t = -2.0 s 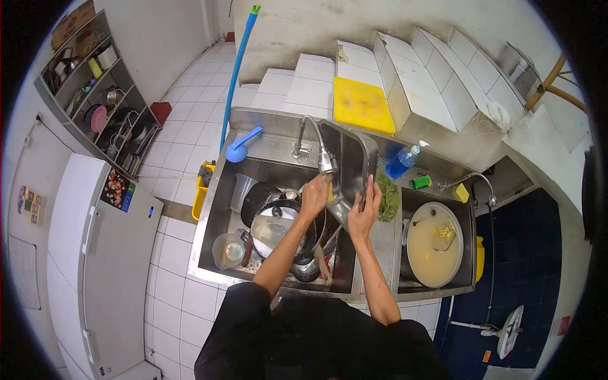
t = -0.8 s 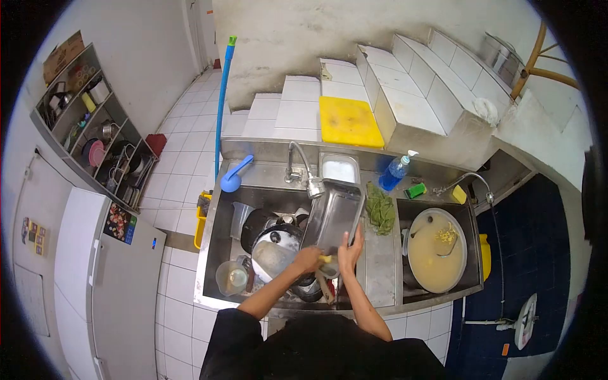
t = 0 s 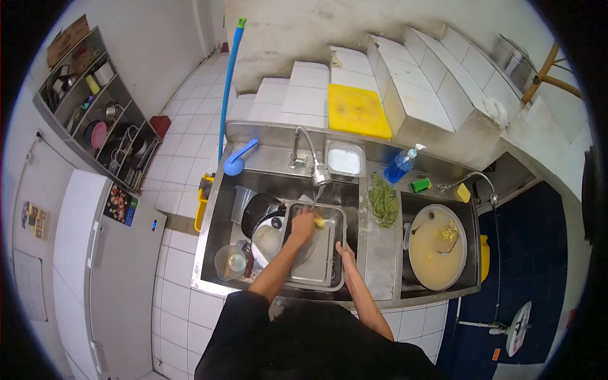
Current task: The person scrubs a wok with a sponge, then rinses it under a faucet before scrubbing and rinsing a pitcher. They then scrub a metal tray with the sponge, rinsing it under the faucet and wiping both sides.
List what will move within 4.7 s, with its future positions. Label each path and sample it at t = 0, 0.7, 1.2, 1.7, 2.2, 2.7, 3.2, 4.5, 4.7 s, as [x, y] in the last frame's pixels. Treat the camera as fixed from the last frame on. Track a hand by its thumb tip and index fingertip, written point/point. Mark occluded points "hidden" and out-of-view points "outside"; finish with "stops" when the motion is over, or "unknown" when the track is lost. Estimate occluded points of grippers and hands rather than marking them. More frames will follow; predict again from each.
steel tray: [314, 246] [311, 227] [297, 229] [318, 218] [318, 233] [296, 218] [279, 211] stops
yellow sponge: [319, 222] [333, 195] [324, 202] [315, 209] [324, 189] [275, 216] [334, 230] hidden hidden
small black ladle: [431, 216] [431, 216] [431, 216] [431, 216] [431, 216] [431, 216] [431, 216] [443, 210] [446, 216]
left hand: [315, 225]/[318, 218] [338, 205]/[335, 200] [311, 186]/[307, 196] [320, 220]/[316, 213] [323, 185]/[312, 189] [271, 208]/[273, 217] [336, 224]/[328, 226] [333, 163]/[328, 162] [347, 164]/[340, 163]
right hand: [338, 240]/[336, 239] [325, 239]/[336, 228] [332, 231]/[318, 231] [349, 220]/[335, 225] [355, 231]/[344, 246] [330, 220]/[318, 223] [332, 244]/[329, 236] [430, 221]/[430, 220] [436, 229]/[435, 228]

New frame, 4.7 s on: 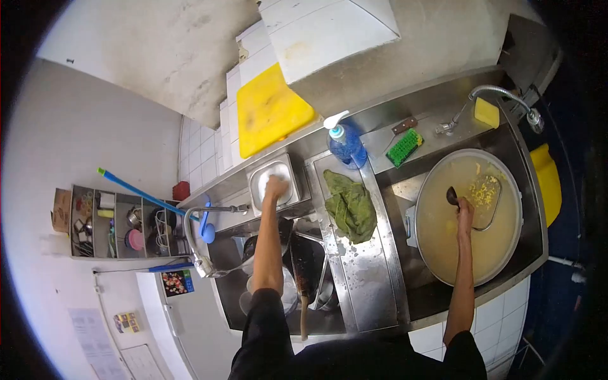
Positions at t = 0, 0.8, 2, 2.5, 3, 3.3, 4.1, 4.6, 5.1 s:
yellow sponge: hidden [275, 267] [263, 266] hidden hidden hidden [254, 316] [264, 292] [268, 237]
small black ladle: [452, 197] hidden hidden [239, 288] [236, 284] [237, 292] [263, 292] hidden hidden
left hand: [285, 183]/[281, 184] [259, 288]/[253, 279] [244, 282]/[257, 277] [256, 289]/[266, 288] [248, 290]/[256, 291] [244, 306]/[246, 303] [243, 323]/[241, 317] [258, 311]/[253, 298] [296, 176]/[290, 168]
right hand: [456, 201]/[456, 200] [278, 267]/[273, 263] [254, 286]/[258, 269] [257, 271]/[254, 266] [257, 268]/[254, 258] [261, 255]/[259, 254] [278, 260]/[277, 257] [296, 285]/[298, 274] [472, 242]/[475, 242]

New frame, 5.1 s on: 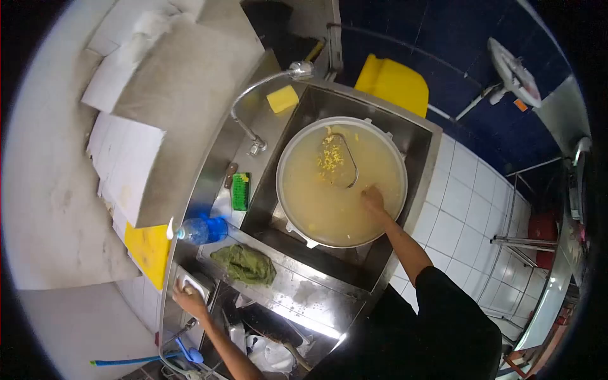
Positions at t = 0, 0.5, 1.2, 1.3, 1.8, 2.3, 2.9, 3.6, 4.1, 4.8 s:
yellow sponge: [215, 329] [192, 295] [192, 295] [192, 295] [192, 295] [192, 295] [192, 295] [192, 295] [198, 289] [226, 355]
steel tray: hidden hidden [377, 184] [373, 181] [339, 187] [339, 164] [362, 166] [366, 161] [273, 288] [258, 328]
left hand: [189, 279]/[182, 277] [312, 223]/[309, 226] [340, 223]/[338, 229] [343, 213]/[343, 219] [330, 195]/[335, 203] [320, 183]/[322, 195] [332, 188]/[327, 186] [213, 282]/[212, 279] [201, 287]/[192, 288] [233, 357]/[217, 354]
right hand: [362, 193]/[366, 190] [370, 198]/[371, 200] [372, 170]/[377, 167] [365, 173]/[368, 170] [372, 205]/[371, 197] [365, 179]/[364, 172] [401, 146]/[385, 154] [428, 150]/[410, 148] [306, 275]/[289, 266] [271, 307]/[263, 307]

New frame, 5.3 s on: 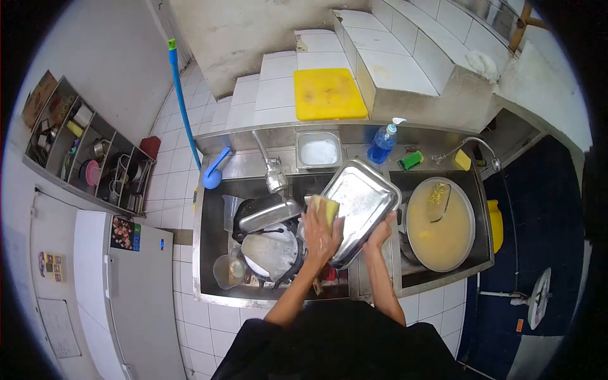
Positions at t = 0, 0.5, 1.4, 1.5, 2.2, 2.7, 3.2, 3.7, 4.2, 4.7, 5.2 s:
yellow sponge: [329, 210] [329, 197] [346, 248] [329, 233] [334, 186] [347, 240] [347, 241] [307, 244] [287, 229] [300, 208] [298, 202]
steel tray: [353, 213] [347, 224] [350, 203] [354, 204] [356, 234] [345, 228] [345, 228] [312, 233] [292, 238] [285, 237] [292, 235]
left hand: [336, 215]/[322, 198] [329, 199]/[324, 194] [341, 258]/[350, 245] [332, 246]/[336, 232] [334, 177]/[331, 187] [343, 248]/[342, 229] [341, 248]/[344, 234] [302, 239]/[300, 237] [287, 232]/[285, 227] [297, 218]/[295, 213] [301, 211]/[299, 203]
right hand: [394, 213]/[373, 212] [396, 221]/[374, 215] [395, 194]/[378, 189] [401, 202]/[386, 195] [384, 235]/[369, 233] [370, 238]/[374, 217] [360, 235]/[374, 213] [333, 241]/[338, 223] [312, 240]/[316, 227] [306, 238]/[314, 225] [310, 234]/[317, 222]

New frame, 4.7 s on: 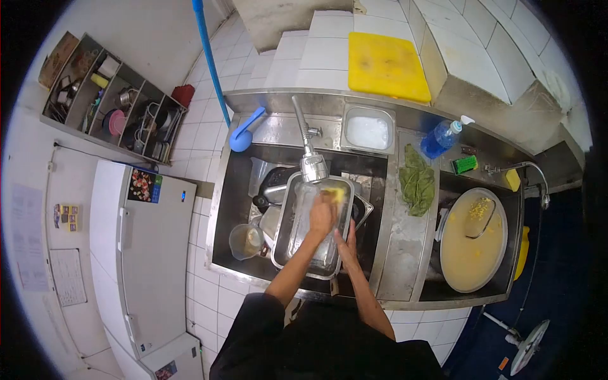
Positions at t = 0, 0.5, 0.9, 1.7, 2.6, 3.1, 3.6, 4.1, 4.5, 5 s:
yellow sponge: [335, 194] [335, 188] [315, 201] [326, 190] [342, 171] [326, 171] [303, 204] [337, 187] [332, 213] [326, 243]
steel tray: [313, 225] [321, 225] [325, 221] [325, 219] [321, 217] [326, 217] [322, 217] [322, 217] [325, 218] [329, 216]
left hand: [330, 205]/[328, 198] [336, 198]/[336, 189] [317, 208]/[314, 201] [322, 199]/[321, 196] [336, 176]/[333, 170] [321, 176]/[320, 174] [302, 200]/[298, 198] [334, 195]/[335, 191] [343, 190]/[343, 189] [324, 243]/[322, 235]
right hand: [335, 232]/[348, 217] [341, 228]/[351, 215] [346, 224]/[356, 210] [347, 224]/[357, 211] [341, 229]/[348, 211] [342, 229]/[350, 212] [341, 227]/[348, 211] [341, 223]/[348, 207] [345, 223]/[351, 206] [351, 216]/[356, 206]

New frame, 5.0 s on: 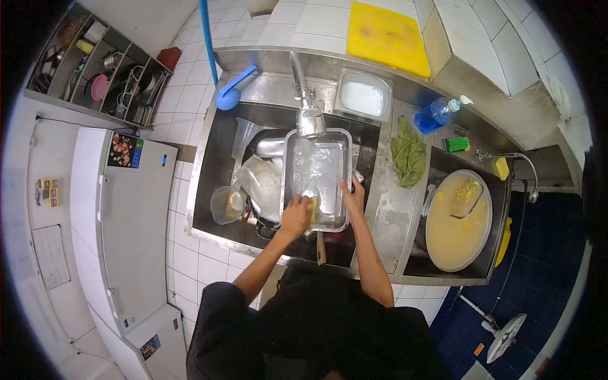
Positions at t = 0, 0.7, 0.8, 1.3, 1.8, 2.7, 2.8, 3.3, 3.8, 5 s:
yellow sponge: [313, 208] [335, 184] [338, 201] [345, 225] [348, 224] [356, 211] [351, 220] [337, 130] hidden [326, 168]
steel tray: [317, 180] [315, 176] [316, 176] [311, 177] [308, 178] [310, 181] [312, 179] [313, 184] [317, 184] [327, 192]
left hand: [311, 208]/[309, 200] [335, 190]/[333, 186] [336, 201]/[333, 197] [340, 226]/[345, 220] [344, 221]/[353, 216] [353, 216]/[351, 210] [351, 220]/[348, 215] [337, 134]/[335, 129] [302, 160]/[305, 152] [333, 183]/[333, 171]
right hand: [341, 181]/[346, 172] [342, 177]/[345, 184] [345, 175]/[345, 183] [342, 170]/[341, 184] [339, 166]/[341, 180] [343, 169]/[338, 181] [342, 171]/[338, 181] [348, 185]/[345, 192] [343, 194]/[346, 201] [348, 204]/[348, 206]

